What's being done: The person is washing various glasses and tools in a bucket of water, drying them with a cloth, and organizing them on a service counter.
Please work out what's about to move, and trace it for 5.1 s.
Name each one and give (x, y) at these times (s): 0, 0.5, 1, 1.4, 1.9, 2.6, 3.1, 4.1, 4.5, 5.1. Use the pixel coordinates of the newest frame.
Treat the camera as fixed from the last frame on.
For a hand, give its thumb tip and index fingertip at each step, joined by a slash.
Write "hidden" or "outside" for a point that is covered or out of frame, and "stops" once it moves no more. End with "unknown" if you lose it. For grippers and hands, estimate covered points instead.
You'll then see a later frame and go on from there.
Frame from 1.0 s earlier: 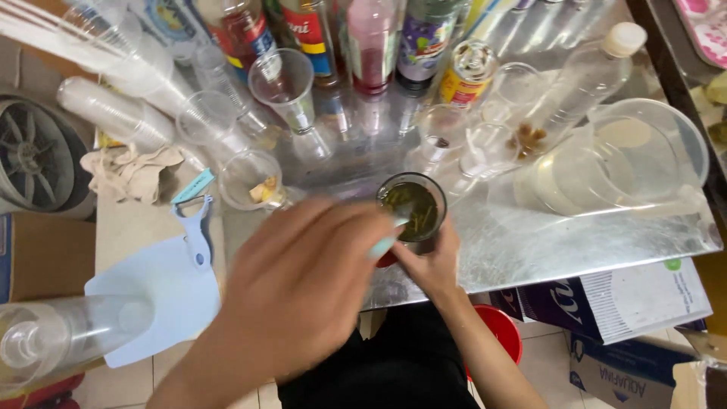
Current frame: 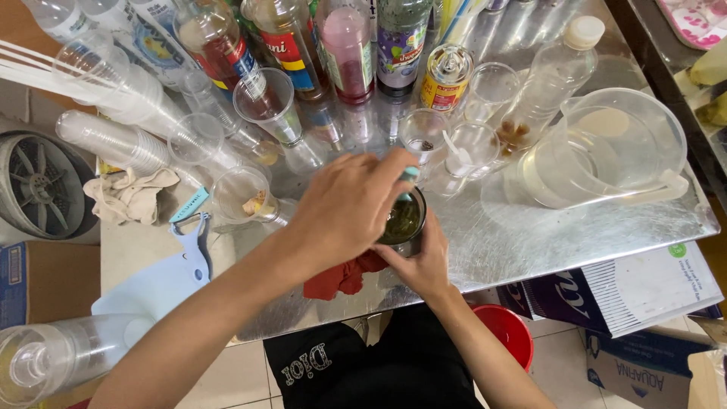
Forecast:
teal-handled stirring spoon: (403, 191) (400, 192) (393, 192) (398, 200) (406, 201) (406, 202) (401, 215) (384, 211) (379, 203) (379, 213)
left hand: (406, 187)/(412, 172) (399, 178)/(408, 176) (388, 184)/(402, 168) (400, 189)/(414, 178) (411, 196)/(424, 190) (411, 197)/(420, 184) (407, 209)/(421, 199) (383, 208)/(399, 197) (383, 196)/(397, 185) (382, 203)/(393, 196)

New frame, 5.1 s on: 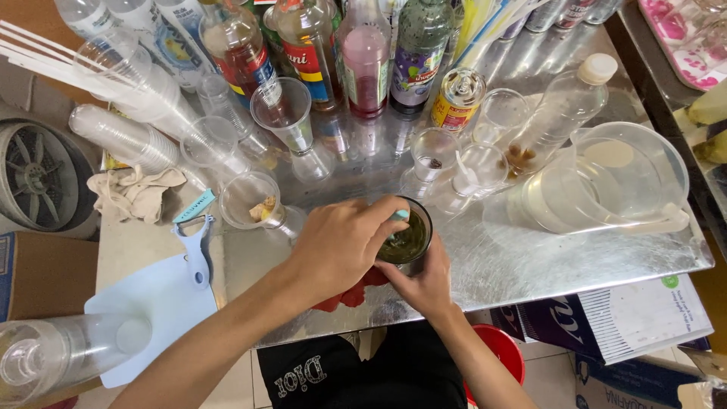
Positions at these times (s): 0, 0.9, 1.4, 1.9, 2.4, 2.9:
teal-handled stirring spoon: (395, 228) (403, 210) (389, 222) (387, 228) (377, 218) (386, 218)
left hand: (400, 219)/(409, 213) (403, 203)/(421, 191) (390, 226)/(396, 211) (377, 226)/(393, 214) (376, 216)/(392, 199) (390, 217)/(405, 198)

